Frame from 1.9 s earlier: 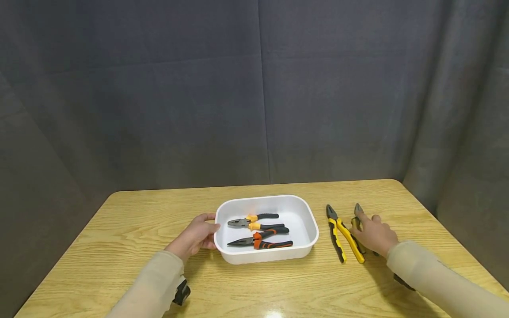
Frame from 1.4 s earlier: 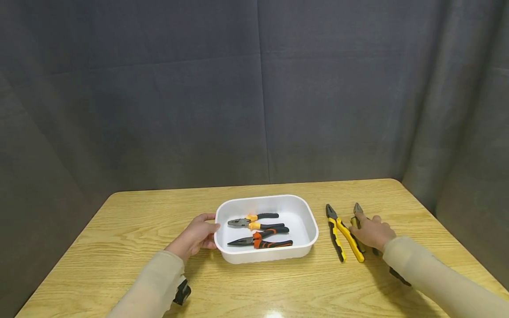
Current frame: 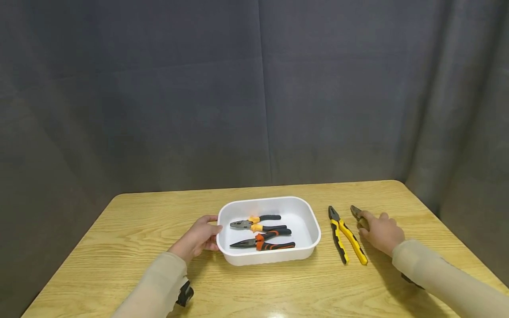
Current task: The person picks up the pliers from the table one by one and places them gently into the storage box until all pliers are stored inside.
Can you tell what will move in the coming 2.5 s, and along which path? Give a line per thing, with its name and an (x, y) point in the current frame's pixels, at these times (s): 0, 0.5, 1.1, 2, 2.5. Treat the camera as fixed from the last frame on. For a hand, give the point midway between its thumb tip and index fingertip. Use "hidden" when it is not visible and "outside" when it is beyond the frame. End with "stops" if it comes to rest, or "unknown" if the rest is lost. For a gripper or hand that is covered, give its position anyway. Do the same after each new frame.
green and yellow pliers: (365, 223) (366, 214) (355, 206) (332, 204) (318, 202)
right hand: (355, 218) (355, 213) (344, 207) (322, 206) (308, 208)

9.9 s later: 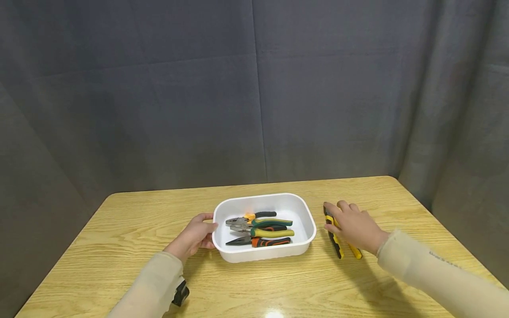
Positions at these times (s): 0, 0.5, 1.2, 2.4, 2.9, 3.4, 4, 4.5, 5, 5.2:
yellow and black pliers: (336, 231) (335, 229) (335, 227) (340, 223) (340, 220) (341, 213) (338, 209) (329, 206) (317, 206) (313, 204)

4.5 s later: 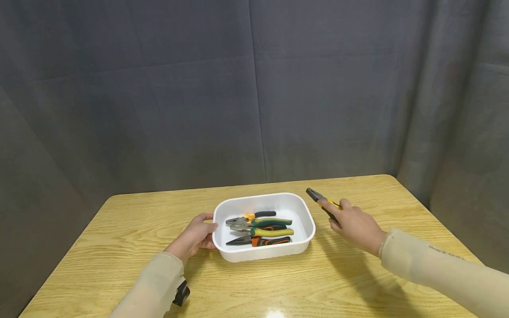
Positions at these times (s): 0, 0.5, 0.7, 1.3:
yellow and black pliers: (328, 205) (316, 205) (313, 203) (297, 202)
right hand: (322, 208) (312, 209) (308, 207) (295, 208)

